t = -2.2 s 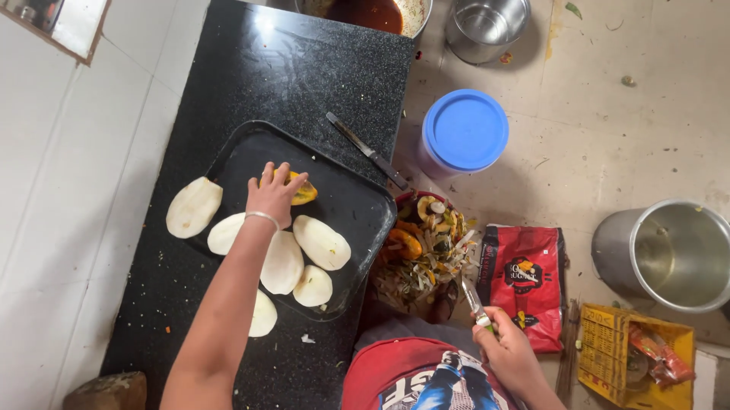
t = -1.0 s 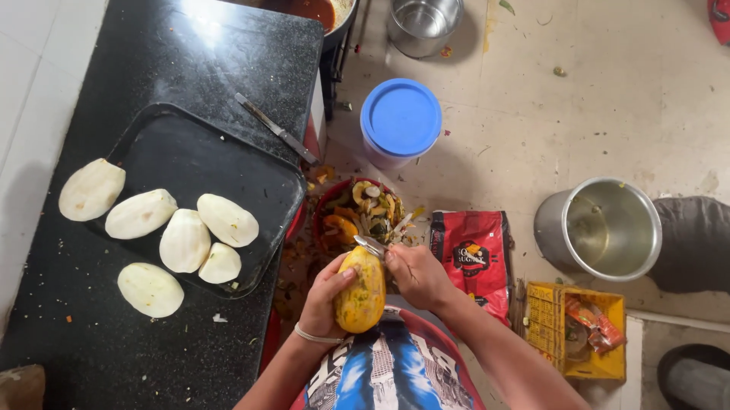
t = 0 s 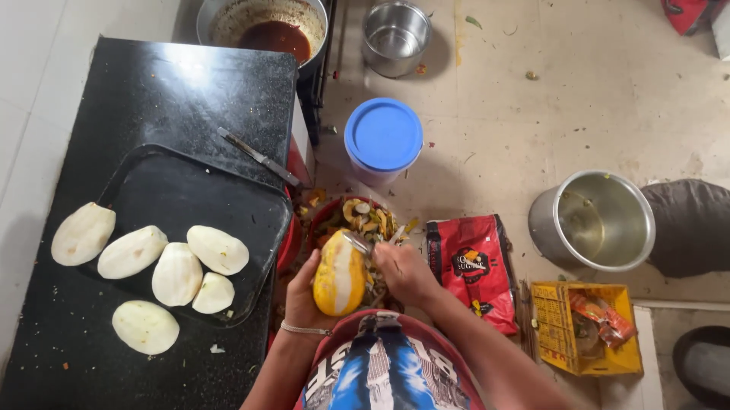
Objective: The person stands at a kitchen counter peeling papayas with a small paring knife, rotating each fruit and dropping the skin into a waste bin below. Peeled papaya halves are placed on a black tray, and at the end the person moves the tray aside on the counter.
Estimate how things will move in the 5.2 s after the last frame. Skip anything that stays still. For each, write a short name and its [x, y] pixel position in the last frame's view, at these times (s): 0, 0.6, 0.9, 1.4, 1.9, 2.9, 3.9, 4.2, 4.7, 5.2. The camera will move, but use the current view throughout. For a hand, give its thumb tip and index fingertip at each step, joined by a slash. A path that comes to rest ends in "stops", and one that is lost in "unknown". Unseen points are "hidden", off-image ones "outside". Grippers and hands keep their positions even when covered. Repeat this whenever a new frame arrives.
yellow-skinned papaya half: [339, 274] [341, 263] [339, 251] [358, 275] [342, 245] [342, 243] [358, 256] [350, 246] [368, 273] [348, 249]
green and white handled peeler: [365, 248] [352, 305] [381, 252] [375, 243] [364, 295] [349, 316] [350, 307] [386, 260] stops
left hand: [311, 253]/[340, 246] [330, 244]/[351, 245] [309, 232]/[338, 226] [346, 255]/[364, 246] [317, 231]/[338, 221] [325, 225]/[351, 223] [351, 241]/[364, 229] [325, 227]/[350, 213] [361, 256]/[379, 237] [328, 237]/[347, 222]
right hand: [380, 252]/[384, 265] [367, 297]/[380, 304] [395, 256]/[398, 271] [385, 248]/[393, 259] [379, 303]/[380, 300] [366, 316]/[383, 317] [371, 310]/[383, 312] [405, 268]/[407, 280] [403, 256]/[408, 266] [407, 282]/[396, 272]

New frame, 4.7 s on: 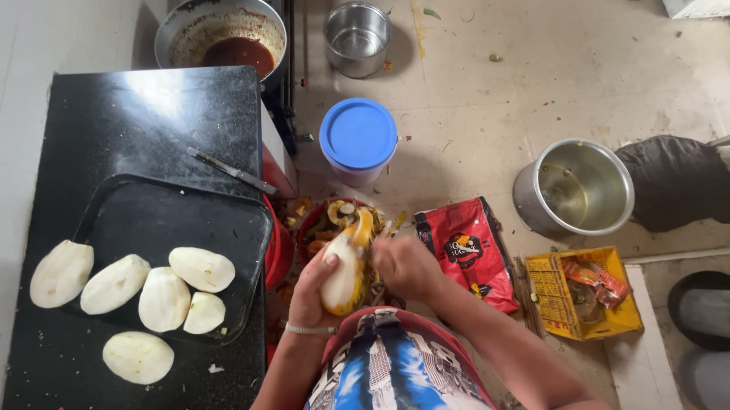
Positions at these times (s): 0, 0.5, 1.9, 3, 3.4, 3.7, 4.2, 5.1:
yellow-skinned papaya half: [343, 273] [323, 253] [321, 257] [342, 269] [337, 263] [340, 278] [343, 275] [336, 256]
green and white handled peeler: [362, 259] [362, 259] [343, 311] [383, 283] [390, 300] [373, 279] [366, 286] [377, 296]
left hand: [334, 258]/[351, 237] [300, 244]/[320, 227] [298, 245]/[324, 228] [340, 271]/[334, 231] [346, 282]/[318, 230] [286, 241]/[349, 241] [317, 259]/[348, 248] [319, 253]/[329, 230]
right hand: [377, 252]/[384, 262] [385, 277]/[375, 269] [364, 313]/[370, 315] [387, 283]/[398, 299] [378, 276]/[393, 309] [379, 282]/[398, 294] [368, 293]/[373, 302] [366, 269]/[374, 297]

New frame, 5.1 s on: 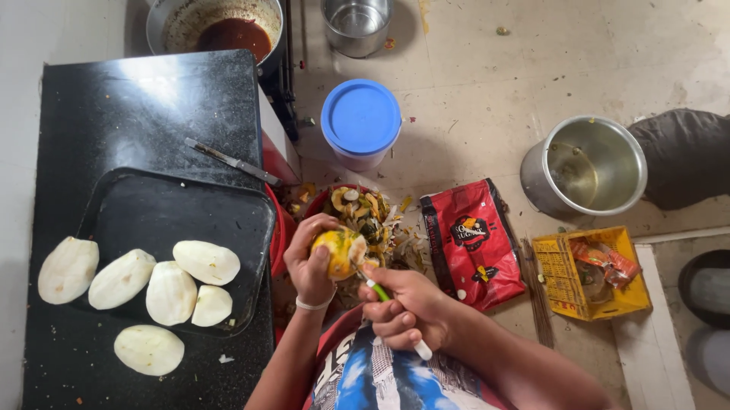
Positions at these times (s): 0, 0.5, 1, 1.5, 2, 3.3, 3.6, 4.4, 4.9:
yellow-skinned papaya half: [338, 253] [348, 256] [353, 265] [357, 277] [358, 289] [336, 270] [336, 279] [339, 273] [347, 271]
green and white handled peeler: [381, 293] [380, 287] [373, 255] [398, 241] [388, 235] [353, 243] [348, 243] [361, 293] [357, 244]
left hand: [320, 251]/[330, 225] [341, 240]/[350, 232] [325, 226]/[357, 236] [328, 236]/[373, 256] [332, 252]/[375, 258] [309, 247]/[344, 244] [320, 252]/[345, 249] [322, 245]/[348, 245] [328, 240]/[352, 241]
right hand: [369, 265]/[378, 294] [373, 258]/[374, 288] [374, 269]/[385, 287] [380, 252]/[384, 246] [372, 247]/[369, 247] [366, 247]/[379, 259] [359, 246]/[374, 256] [373, 292]/[384, 297] [370, 248]/[382, 259]

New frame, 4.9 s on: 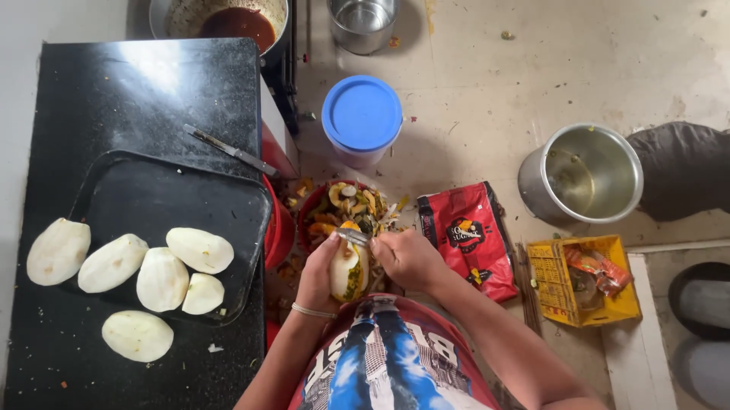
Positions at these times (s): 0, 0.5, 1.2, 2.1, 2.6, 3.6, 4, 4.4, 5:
yellow-skinned papaya half: [349, 265] [326, 241] [348, 259] [347, 269] [339, 244] [362, 270] [349, 248] [352, 268] [356, 282]
green and white handled peeler: [360, 239] [351, 304] [357, 269] [360, 236] [348, 313] [381, 273] [374, 253] [361, 231] [371, 272]
left hand: [331, 233]/[355, 236] [298, 216]/[334, 220] [330, 231]/[352, 231] [332, 240]/[358, 238] [328, 233]/[351, 234] [354, 252]/[373, 253] [328, 231]/[353, 228] [322, 237]/[357, 233] [352, 256]/[367, 254]
right hand: [373, 244]/[384, 255] [367, 301]/[377, 302] [370, 272]/[380, 278] [375, 240]/[384, 251] [365, 309]/[385, 310] [389, 277]/[395, 280] [389, 259]/[396, 270] [377, 234]/[385, 247] [385, 276]/[397, 281]

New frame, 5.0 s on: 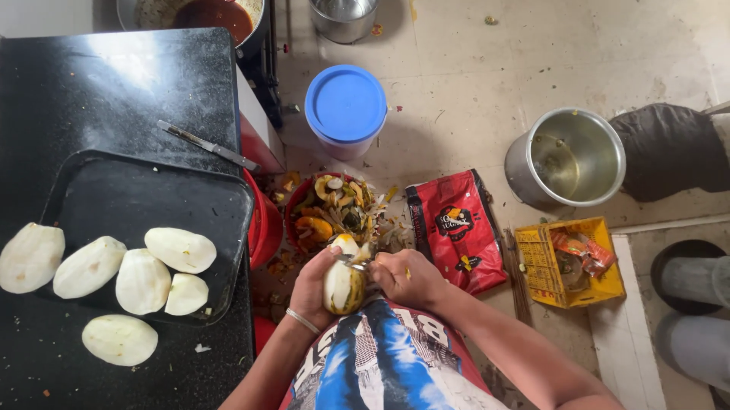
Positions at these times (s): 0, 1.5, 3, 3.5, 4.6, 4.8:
yellow-skinned papaya half: [343, 277] [321, 249] [328, 255] [337, 266] [338, 271] [302, 257]
green and white handled peeler: [358, 265] [350, 294] [354, 231] [351, 253] [357, 269] [363, 284]
left hand: [337, 250]/[353, 248] [309, 237]/[328, 233] [299, 235]/[329, 230] [322, 243]/[346, 242] [326, 249]/[346, 245] [284, 238]/[302, 232]
right hand: [372, 268]/[385, 273] [362, 303]/[381, 304] [368, 235]/[379, 249] [363, 255]/[377, 262] [371, 275]/[386, 282] [381, 285]/[392, 293]

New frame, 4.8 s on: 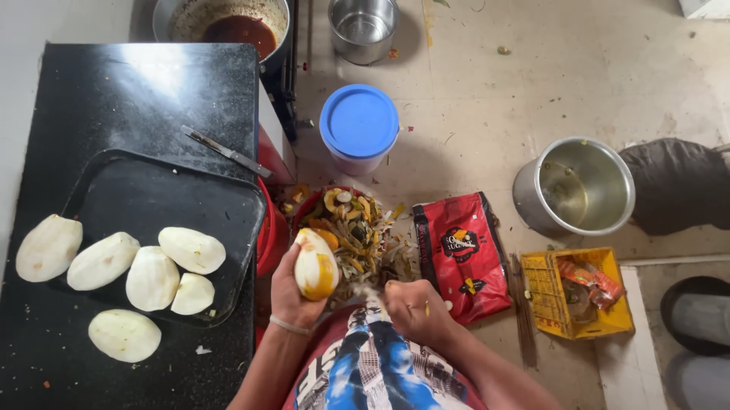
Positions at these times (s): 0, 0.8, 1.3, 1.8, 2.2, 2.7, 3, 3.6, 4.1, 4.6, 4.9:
yellow-skinned papaya half: [315, 264] [337, 274] [336, 254] [327, 250] [316, 252] [291, 286] [267, 322] [258, 307] [272, 257] [313, 265] [322, 267]
green and white handled peeler: [372, 295] [352, 282] [347, 254] [344, 249] [350, 258] [326, 228] [238, 222] [220, 213] stops
dark metal knife: [227, 153] [227, 153] [227, 153] [227, 153] [227, 153] [227, 153] [227, 153] [263, 173] [273, 260] [334, 264] [355, 267]
left hand: [299, 244]/[316, 239] [326, 247]/[339, 245] [321, 234]/[337, 229] [303, 229]/[326, 223] [287, 234]/[310, 226] [271, 280]/[296, 262] [241, 320]/[266, 297] [230, 302]/[256, 280] [243, 270]/[276, 236] [297, 253]/[316, 248] [313, 243]/[334, 252]
right hand: [391, 298]/[400, 306] [367, 286]/[379, 297] [361, 258]/[372, 274] [361, 258]/[368, 271] [370, 264]/[372, 280] [333, 238]/[334, 227] [255, 230]/[260, 221] [286, 186]/[290, 178] [319, 280]/[329, 273] [349, 280]/[359, 264] [363, 283]/[369, 278]

